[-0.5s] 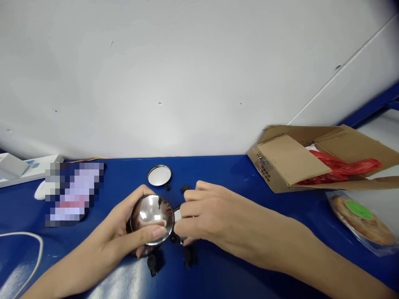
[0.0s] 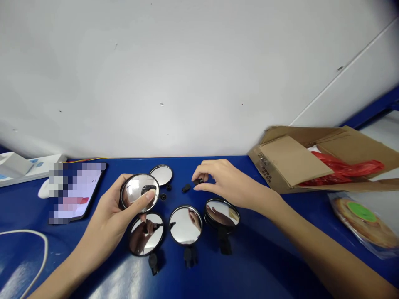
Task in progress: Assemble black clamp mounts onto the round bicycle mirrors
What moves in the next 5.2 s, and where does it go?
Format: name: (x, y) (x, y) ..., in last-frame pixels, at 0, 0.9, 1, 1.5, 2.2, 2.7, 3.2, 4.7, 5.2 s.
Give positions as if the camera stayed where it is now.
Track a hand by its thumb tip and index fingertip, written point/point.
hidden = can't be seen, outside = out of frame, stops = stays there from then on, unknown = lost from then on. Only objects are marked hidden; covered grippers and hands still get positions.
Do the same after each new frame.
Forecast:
round bicycle mirror: (140, 194) (145, 192) (149, 193) (161, 183) (186, 167) (184, 168) stops
black clamp mount: (200, 179) (194, 191) (194, 191) (194, 191) (194, 191) (194, 191) (194, 191) (191, 195) hidden
left hand: (156, 194)/(147, 190) (155, 192)/(150, 186) (160, 194)/(155, 183) (155, 191)/(154, 177) (150, 187)/(148, 179) (151, 187)/(149, 180) (150, 188)/(148, 181) (148, 189)/(146, 179) (153, 190)/(149, 179)
right hand: (196, 185)/(196, 186) (193, 181)/(189, 176) (190, 181)/(185, 177) (181, 188)/(183, 192) (189, 178)/(195, 182) (191, 171)/(195, 183) (195, 181)/(182, 179) (194, 190)/(185, 197) (186, 281)/(172, 220)

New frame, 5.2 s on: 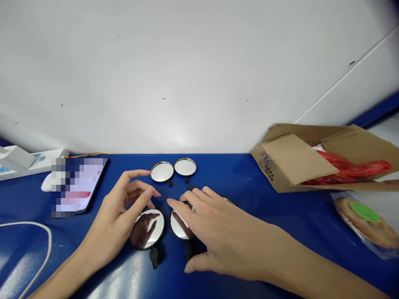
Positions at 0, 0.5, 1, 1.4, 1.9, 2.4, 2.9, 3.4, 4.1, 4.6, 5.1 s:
round bicycle mirror: (185, 222) (173, 207) (143, 189) (146, 200) (143, 197) (145, 185) (154, 192) (196, 143) (210, 168) (212, 168) (208, 170)
black clamp mount: (189, 251) (178, 238) (171, 196) (177, 196) (186, 196) (186, 190) (183, 193) (179, 196) stops
left hand: (154, 185)/(150, 174) (157, 197)/(159, 180) (154, 185)/(151, 180) (163, 198)/(155, 201) (157, 190)/(149, 202) (153, 181)/(152, 179) (165, 193)/(161, 194) (152, 180)/(154, 177) (149, 180)/(149, 177) (148, 181)/(148, 177) (157, 192)/(151, 182)
right hand: (186, 274)/(172, 214) (178, 237)/(152, 192) (171, 199)/(177, 198) (168, 210)/(179, 216) (181, 202)/(177, 207) (183, 194)/(181, 193) (174, 204)/(174, 201) (211, 151)/(208, 156) (207, 173)/(219, 184) (208, 177)/(206, 159) (205, 181)/(202, 164)

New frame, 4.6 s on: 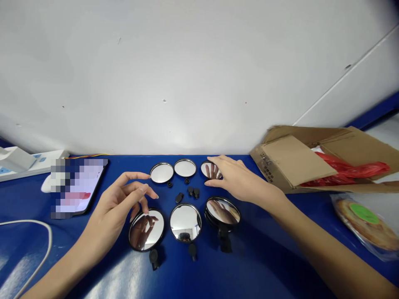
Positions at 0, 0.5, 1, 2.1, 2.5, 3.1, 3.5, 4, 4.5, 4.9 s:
round bicycle mirror: (147, 230) (147, 230) (147, 229) (150, 204) (148, 232) (146, 236) (144, 229) (139, 238) (130, 243) (132, 221)
black clamp mount: (153, 258) (153, 258) (154, 258) (174, 212) (171, 218) (165, 227) (161, 234) (162, 232) (154, 235) (188, 175)
left hand: (149, 183)/(149, 179) (157, 194)/(152, 183) (139, 259)/(164, 195) (167, 216)/(160, 180) (163, 241)/(166, 223) (152, 254)/(161, 230) (157, 237)/(166, 218) (140, 250)/(159, 208) (129, 258)/(153, 218) (148, 221)/(156, 211)
right hand: (208, 179)/(206, 161) (205, 183)/(202, 166) (204, 181)/(202, 164) (162, 218)/(177, 217) (168, 237)/(177, 250) (154, 251)/(174, 258) (148, 249)/(165, 240) (145, 248)/(155, 255) (146, 242)/(170, 258) (182, 178)/(183, 182)

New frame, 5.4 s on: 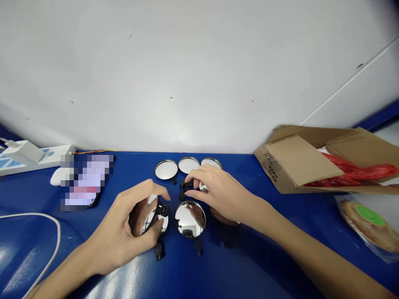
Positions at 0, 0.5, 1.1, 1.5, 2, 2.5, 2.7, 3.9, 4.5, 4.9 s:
round bicycle mirror: (144, 216) (149, 217) (151, 220) (152, 218) (154, 219) (155, 220) (155, 220) (153, 212) (178, 170) (214, 167)
round bicycle mirror: (218, 192) (211, 186) (211, 188) (230, 206) (227, 207) stops
left hand: (161, 216)/(164, 205) (162, 220)/(169, 208) (161, 224)/(172, 211) (162, 221)/(173, 207) (163, 221)/(174, 208) (163, 222)/(175, 209) (163, 221)/(176, 209) (165, 216)/(173, 194) (165, 198)/(161, 173) (161, 188)/(156, 174)
right hand: (189, 189)/(189, 187) (203, 188)/(217, 178) (210, 192)/(213, 179) (228, 207)/(247, 207) (236, 210)/(245, 215) (221, 172)/(211, 173) (212, 175)/(201, 166) (182, 216)/(169, 209) (198, 178)/(196, 185) (222, 164)/(223, 173)

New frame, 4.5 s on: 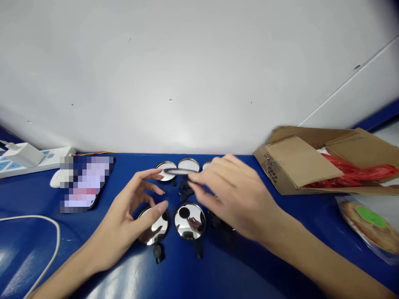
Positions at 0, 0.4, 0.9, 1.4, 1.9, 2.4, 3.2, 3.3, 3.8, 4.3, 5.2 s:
round bicycle mirror: (178, 172) (213, 168) stops
round bicycle mirror: (227, 209) (227, 209) (227, 209) (227, 209) (226, 213) (213, 208) (160, 224) (160, 224) (154, 222) (154, 221) (154, 218)
black clamp mount: (216, 222) (216, 222) (216, 222) (216, 222) (217, 223) (200, 219) (177, 229) (177, 229) (176, 230) (203, 180) (192, 188)
left hand: (165, 200)/(161, 175) (160, 190)/(156, 176) (160, 191)/(157, 177) (171, 239)/(177, 210) (168, 239)/(172, 212) (171, 229)/(178, 203) (166, 222)/(178, 232) (164, 220)/(178, 223) (158, 223)/(174, 212) (159, 212)/(177, 204) (162, 212)/(178, 203)
right hand: (198, 180)/(195, 187) (222, 165)/(223, 175) (216, 179)/(217, 179) (210, 180)/(214, 180) (211, 235)/(219, 220) (211, 223)/(212, 238) (180, 229)/(192, 249) (176, 225)/(184, 236) (162, 237)/(175, 237) (192, 185)/(195, 195) (194, 187)/(193, 188)

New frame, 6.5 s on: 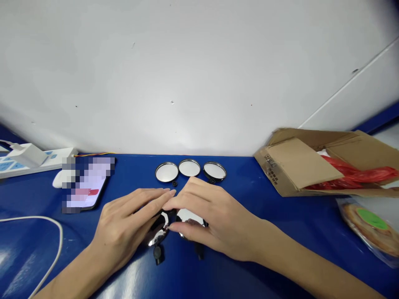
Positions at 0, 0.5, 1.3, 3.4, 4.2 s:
round bicycle mirror: (154, 216) (191, 168) (214, 168) stops
round bicycle mirror: (226, 215) (226, 215) (226, 215) (222, 212) (174, 217)
left hand: (159, 207)/(172, 198) (159, 198)/(159, 172) (156, 201)/(166, 184) (164, 211)/(176, 195) (158, 213)/(171, 208)
right hand: (170, 223)/(167, 212) (207, 172)/(210, 177) (218, 171)/(223, 173) (211, 236)/(208, 201) (173, 231)/(189, 223)

